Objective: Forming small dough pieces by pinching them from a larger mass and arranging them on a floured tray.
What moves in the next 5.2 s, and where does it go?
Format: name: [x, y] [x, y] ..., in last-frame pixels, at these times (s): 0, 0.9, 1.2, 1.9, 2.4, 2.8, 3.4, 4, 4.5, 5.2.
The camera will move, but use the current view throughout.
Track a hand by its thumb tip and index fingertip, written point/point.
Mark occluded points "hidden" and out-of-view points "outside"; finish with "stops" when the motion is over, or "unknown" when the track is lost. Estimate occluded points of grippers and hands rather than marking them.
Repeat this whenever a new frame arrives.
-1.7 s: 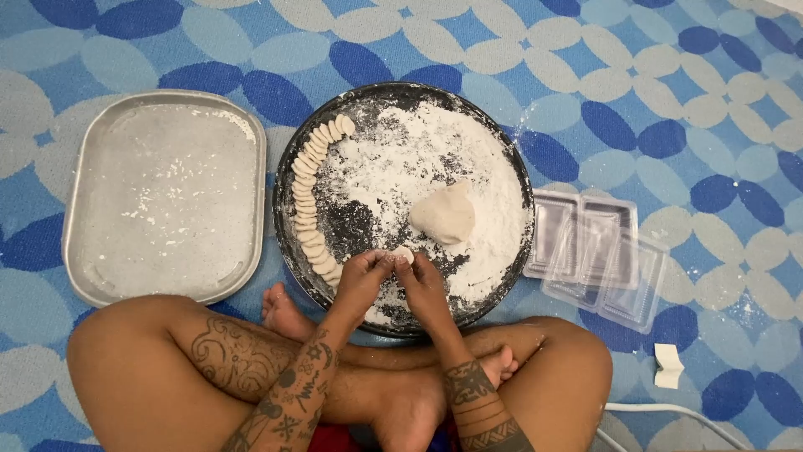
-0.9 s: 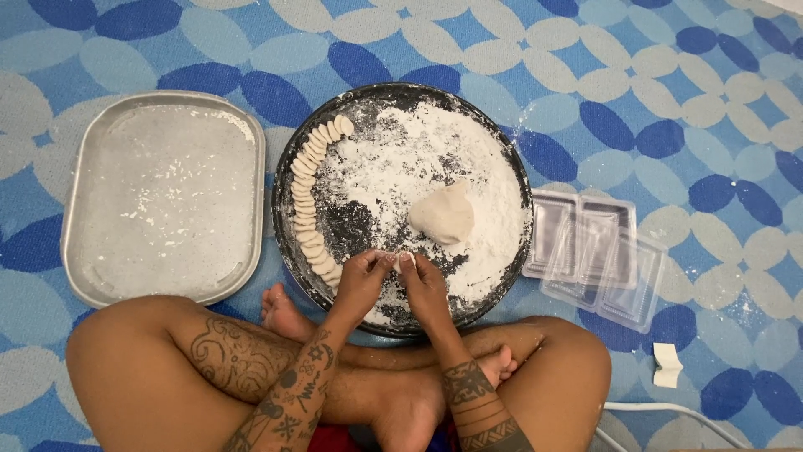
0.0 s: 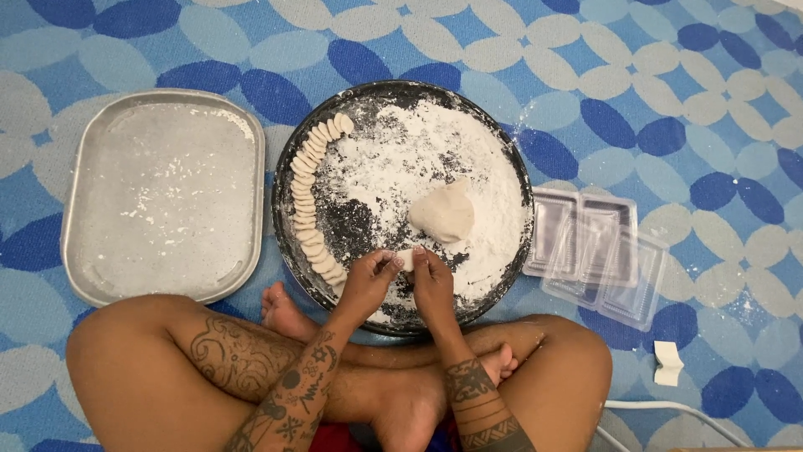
small flat dough disc: [404, 260] [395, 259] [392, 260] [392, 259] [393, 261] [381, 218] [352, 121] stops
left hand: [400, 260]/[403, 268] [388, 255]/[396, 269] [386, 251]/[393, 265] [385, 253]/[391, 260] [389, 258]/[390, 259] [375, 220]/[376, 219] [349, 120]/[347, 122] [341, 121]/[344, 114] [438, 233]/[420, 201] [410, 247]/[418, 201]
right hand: [420, 252]/[405, 266] [384, 259]/[383, 278] [383, 265]/[384, 281] [396, 260]/[392, 276] [401, 257]/[396, 274] [390, 260]/[389, 268] [381, 252]/[383, 262] [381, 250]/[382, 259] [438, 240]/[462, 239] [444, 240]/[467, 235]

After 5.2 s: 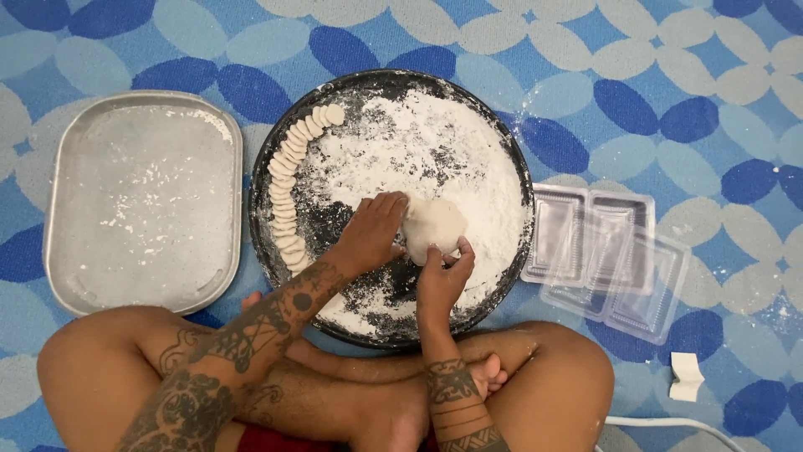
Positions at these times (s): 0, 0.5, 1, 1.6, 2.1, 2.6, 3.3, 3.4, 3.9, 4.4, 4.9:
large dough ball: [434, 227] [433, 226] [402, 261] [401, 285] [381, 281] [372, 293] [373, 274] [372, 270] [374, 283] [366, 303] [368, 282]
left hand: [399, 252]/[406, 204] [403, 249]/[411, 203] [392, 298]/[368, 264] [403, 315]/[399, 241] [390, 280]/[393, 257] [389, 284]/[390, 275] [397, 268]/[382, 270] [397, 260]/[381, 268] [384, 259]/[373, 254] [386, 281]/[391, 265] [384, 260]/[380, 255]
right hand: [432, 247]/[460, 239] [431, 245]/[458, 235] [414, 239]/[433, 229] [414, 255]/[381, 274] [401, 270]/[368, 265] [359, 315]/[356, 285] [333, 312]/[380, 272] [343, 307]/[386, 272] [405, 269]/[382, 263] [391, 327]/[343, 309] [358, 321]/[364, 298]

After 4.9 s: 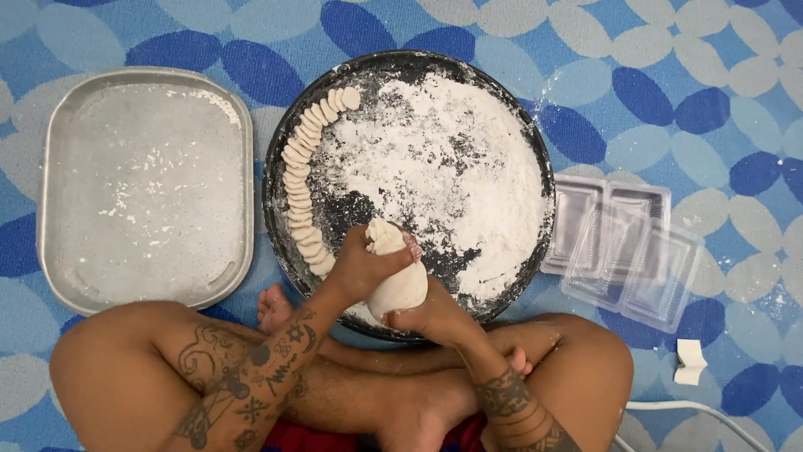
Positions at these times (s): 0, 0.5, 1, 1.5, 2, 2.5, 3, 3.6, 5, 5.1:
large dough ball: [395, 276] [396, 258] [426, 284] [428, 298] [418, 258] [432, 256] [416, 278] [448, 318] [470, 255] [473, 256]
left hand: [415, 254]/[408, 249] [396, 219]/[389, 226] [442, 244]/[431, 234] [463, 277]/[454, 268] [440, 234]/[431, 243] [453, 235]/[398, 213] [392, 260]/[421, 249] [449, 274]/[458, 274] [431, 295]/[444, 296] [434, 294]/[446, 297]
right hand: [387, 316]/[389, 292] [384, 302]/[409, 261] [464, 280]/[419, 264] [422, 331]/[406, 277] [391, 312]/[415, 272] [417, 295]/[444, 254] [415, 311]/[436, 263] [476, 347]/[418, 302] [463, 248]/[495, 238] [468, 243]/[496, 235]

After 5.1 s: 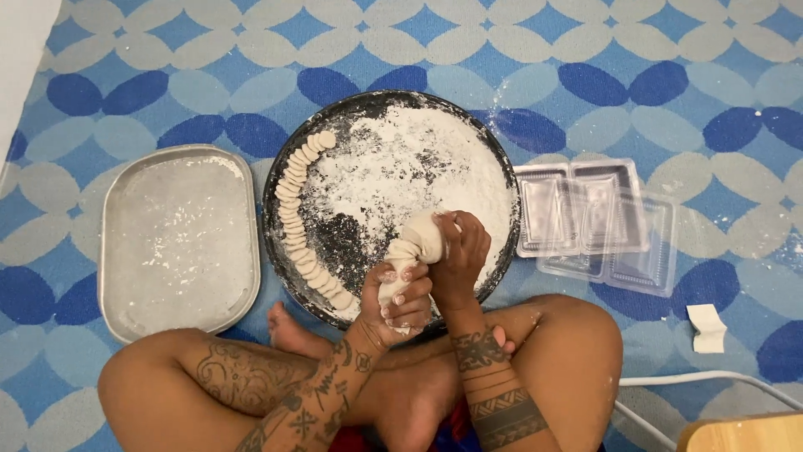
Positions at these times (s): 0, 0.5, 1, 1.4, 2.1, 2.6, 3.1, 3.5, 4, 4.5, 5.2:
large dough ball: [423, 240] [410, 233] [412, 236] [441, 219] [411, 223] [403, 230] stops
medium dough chunk: hidden [389, 263] [378, 285] [372, 311] [356, 262] [350, 262] [347, 284] [358, 277] [350, 277] [362, 284] [382, 261]
left hand: [391, 276]/[402, 277] [408, 286]/[401, 284] [401, 309]/[392, 308] [390, 331]/[382, 331] [377, 272]/[382, 263] [384, 285]/[369, 254] [378, 273]/[388, 270] [373, 265]/[369, 267] [364, 270]/[360, 242] [369, 297]/[383, 274] [383, 287]/[377, 303]
right hand: [420, 231]/[439, 218] [405, 244]/[422, 214] [401, 247]/[422, 215] [416, 228]/[456, 201] [415, 239]/[429, 221] [387, 264]/[385, 257] [363, 287]/[374, 301] [378, 288]/[391, 267] [371, 266]/[380, 294] [367, 286]/[381, 298] [395, 259]/[406, 253]

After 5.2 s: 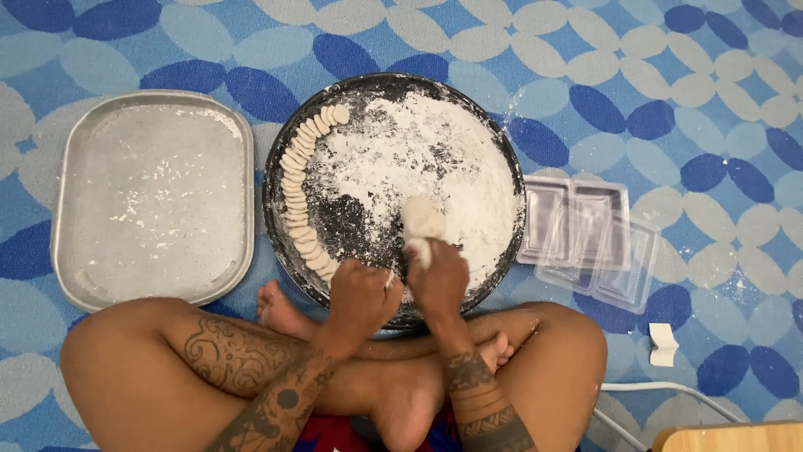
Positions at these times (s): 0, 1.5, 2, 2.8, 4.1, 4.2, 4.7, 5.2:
medium dough chunk: [418, 252] [386, 274] stops
small dough piece: hidden [501, 226] [462, 230] [389, 274] [389, 258] stops
left hand: [398, 278]/[388, 292] [384, 276]/[380, 269] [385, 280]/[383, 273] [396, 276]/[394, 266] [389, 270]/[389, 255] [389, 271]/[386, 259] [390, 269]/[387, 276] [386, 269]/[384, 269]
right hand: [410, 251]/[419, 246] [493, 233]/[506, 226] [472, 233]/[471, 230] [398, 270]/[391, 263] [398, 257]/[393, 258] [394, 256]/[391, 258] [407, 254]/[390, 250] [396, 268]/[387, 262]

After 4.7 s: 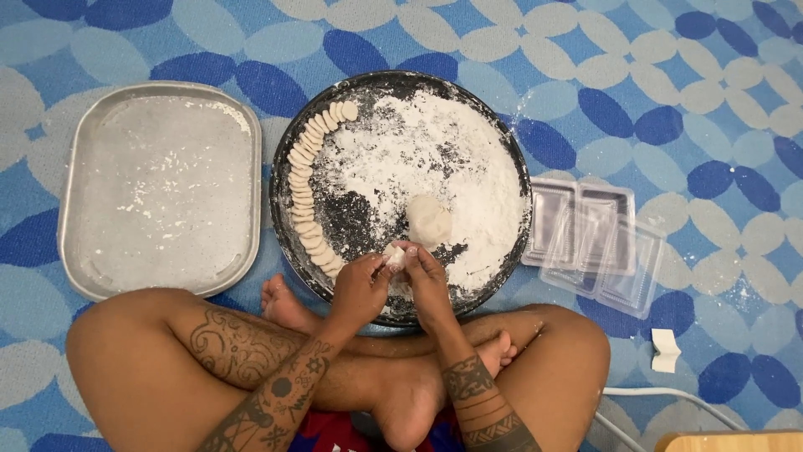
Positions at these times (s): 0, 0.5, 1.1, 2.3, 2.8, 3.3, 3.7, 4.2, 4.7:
left hand: [397, 265]/[393, 271] [392, 265]/[391, 265] [384, 256]/[386, 248] [390, 255]/[386, 252] [390, 263]/[384, 250] [383, 256]/[383, 265] [387, 259]/[389, 272] [382, 261]/[383, 269] [384, 253]/[388, 269]
right hand: [414, 251]/[397, 246] [402, 264]/[394, 258] [431, 256]/[427, 239] [403, 251]/[400, 247] [400, 256]/[388, 264] [405, 257]/[399, 244] [394, 263]/[391, 248] [390, 270]/[388, 254] [400, 256]/[391, 254]

